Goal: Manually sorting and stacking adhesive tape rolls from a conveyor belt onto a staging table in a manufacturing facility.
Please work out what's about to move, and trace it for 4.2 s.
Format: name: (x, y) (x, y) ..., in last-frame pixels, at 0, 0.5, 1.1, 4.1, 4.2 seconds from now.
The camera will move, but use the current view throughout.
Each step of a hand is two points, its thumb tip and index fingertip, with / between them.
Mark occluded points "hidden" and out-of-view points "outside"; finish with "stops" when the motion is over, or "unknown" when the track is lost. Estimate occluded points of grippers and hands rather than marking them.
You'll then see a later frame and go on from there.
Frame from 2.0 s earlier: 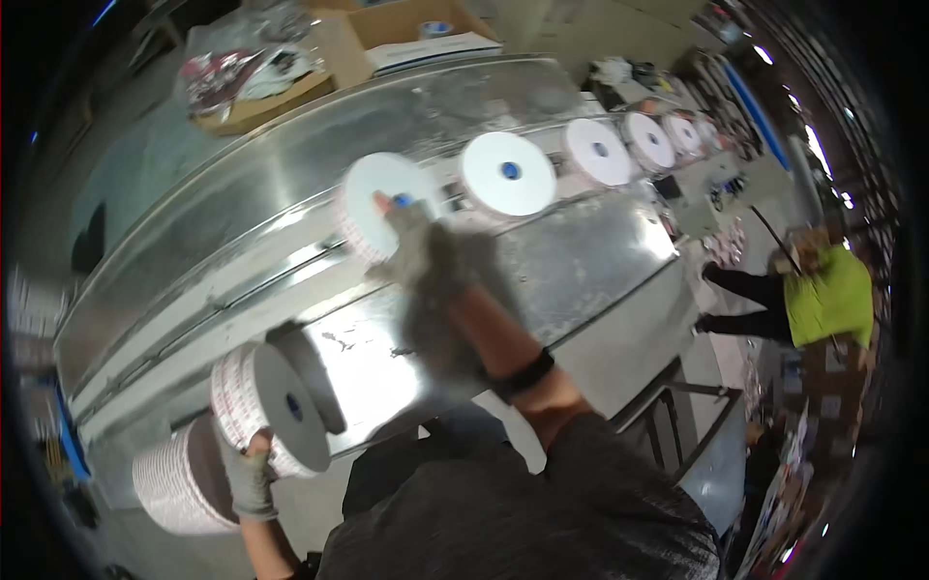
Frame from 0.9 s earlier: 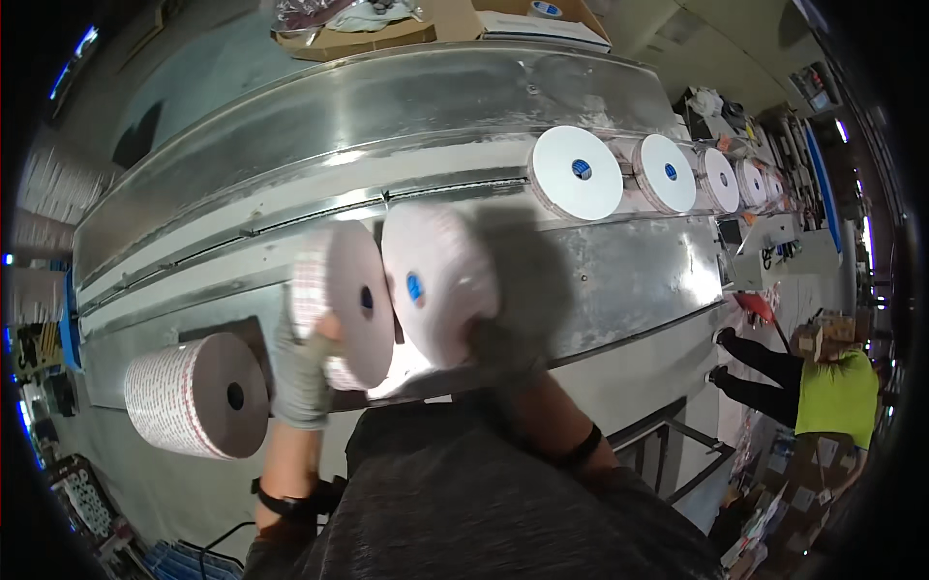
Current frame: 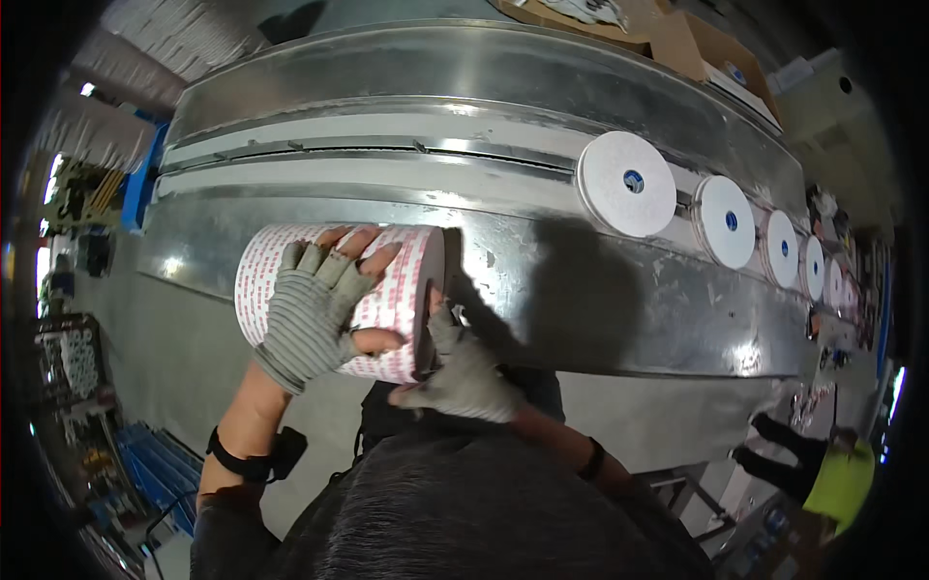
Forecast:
short stack of red-printed tape rolls: (341, 302) (319, 279) (335, 260) (220, 224) (205, 222)
white tape roll: hidden (499, 238) (595, 174) hidden hidden
white tape roll: hidden hidden hidden (325, 246) (333, 212)
left hand: (400, 351)/(383, 248) (364, 314)/(357, 237) (349, 279)/(333, 194) (266, 282)/(274, 247) (230, 267)/(243, 241)
right hand: (398, 383)/(445, 276) (506, 292)/(526, 200) (344, 304)/(389, 230) (310, 286)/(346, 227) (309, 243)/(344, 187)

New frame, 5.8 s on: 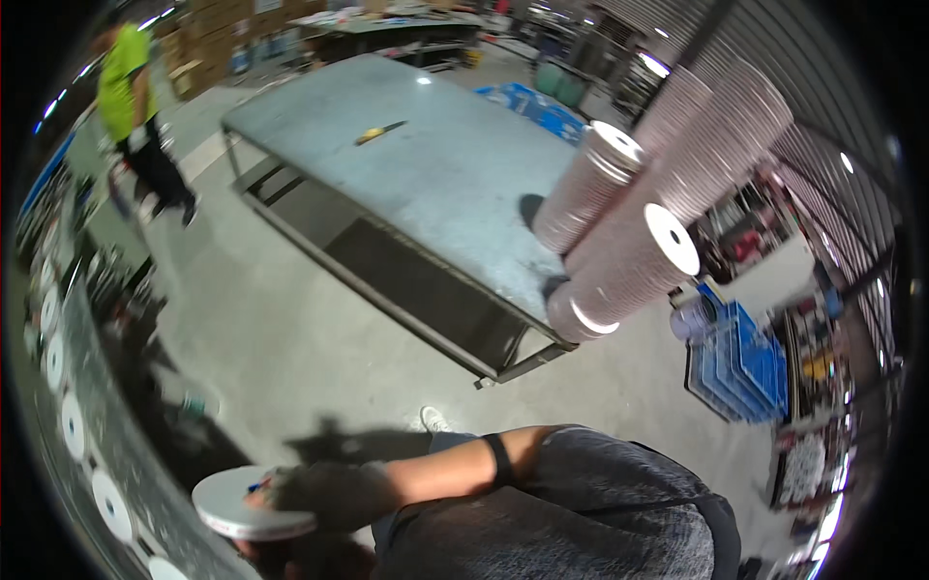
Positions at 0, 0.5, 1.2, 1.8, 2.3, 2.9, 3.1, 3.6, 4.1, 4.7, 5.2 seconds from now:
long stack of red-printed tape rolls: (624, 273) (624, 273) (663, 310) (517, 512) outside outside outside outside outside outside outside
thin white tape roll: (253, 502) (727, 229) hidden hidden hidden hidden hidden hidden hidden hidden hidden
left hand: (262, 539)/(224, 512) (523, 315)/(516, 299) (560, 310)/(573, 323) outside outside outside outside outside outside outside outside
right hand: (279, 535)/(258, 521) (710, 256)/(736, 226) (742, 316)/(758, 291) (558, 259)/(507, 256) outside outside outside outside outside outside outside

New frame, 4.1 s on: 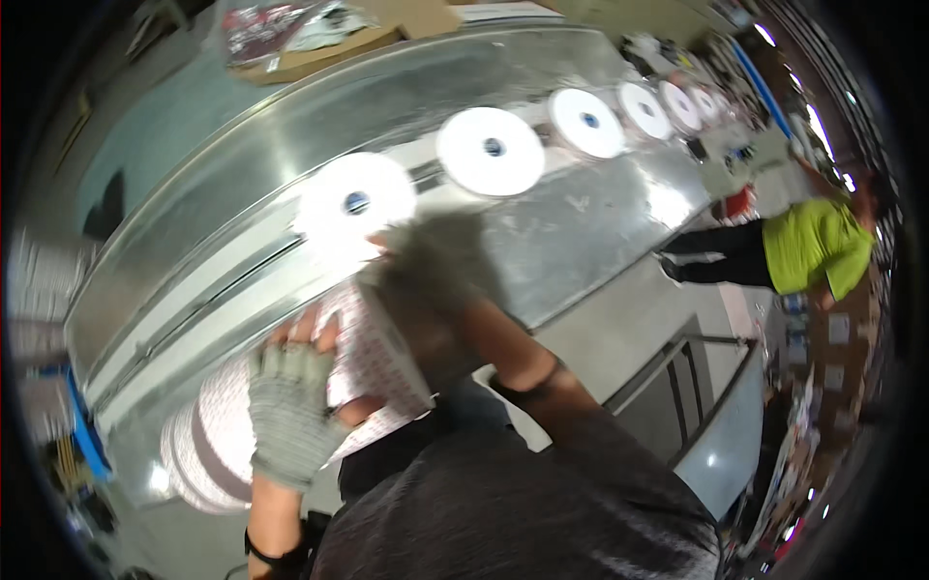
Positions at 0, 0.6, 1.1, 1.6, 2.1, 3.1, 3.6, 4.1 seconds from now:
long stack of red-printed tape rolls: (290, 399) (272, 415) (281, 403) (262, 448) stops
white tape roll: hidden (270, 251) (334, 179) (334, 179) (334, 179) (334, 179) (334, 179) hidden
white tape roll: hidden hidden hidden (239, 257) (292, 238) (219, 254) stops
white tape roll: hidden hidden hidden (205, 251) (193, 304) (153, 308) stops
white tape roll: hidden hidden hidden hidden hidden (208, 248) (199, 300) (228, 285)
white tape roll: hidden hidden hidden hidden hidden (124, 301) (126, 349) (132, 369)
left hand: (376, 406)/(326, 323) (334, 445)/(279, 361) (286, 435)/(239, 352) (257, 365)/(183, 246) (220, 368)/(215, 302) (157, 355)/(91, 290) (128, 357)/(114, 333) (163, 389)/(138, 356)
right hand: (374, 299)/(366, 257) (294, 294)/(284, 236) (335, 432)/(350, 333) (272, 245)/(266, 239) (297, 311)/(286, 262) (177, 298)/(176, 289) (164, 373)/(151, 314) (194, 374)/(169, 336)

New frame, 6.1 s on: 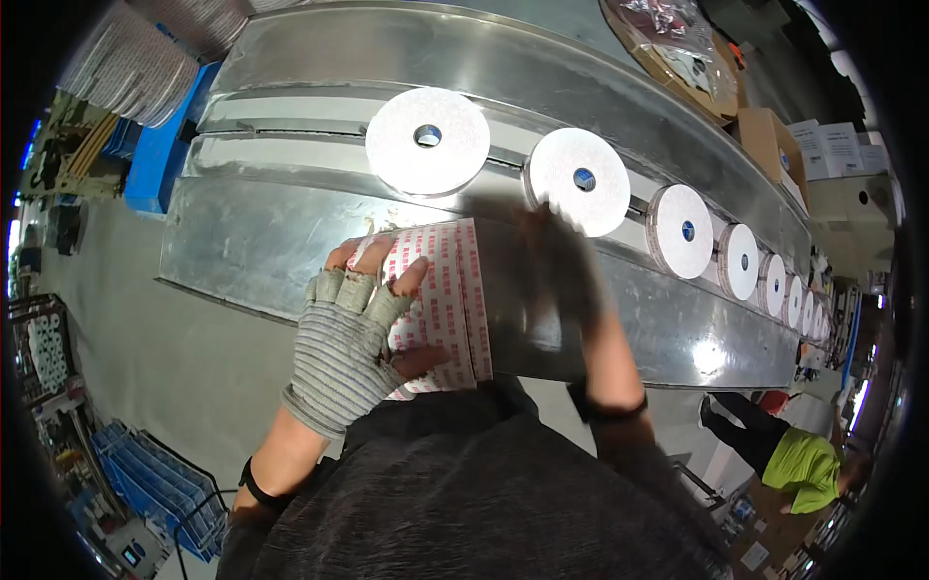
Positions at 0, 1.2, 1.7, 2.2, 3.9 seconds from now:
long stack of red-printed tape rolls: (409, 307) (344, 273) (245, 260) (263, 249) hidden
white tape roll: hidden hidden (280, 197) (280, 127) hidden
left hand: (427, 359)/(426, 268) (324, 293)/(305, 237) (218, 248)/(209, 220) (222, 243)/(230, 217) (174, 93)/(196, 85)
right hand: (535, 231)/(512, 214) (373, 261)/(366, 219) (280, 224)/(297, 182) (228, 286)/(253, 219) unknown

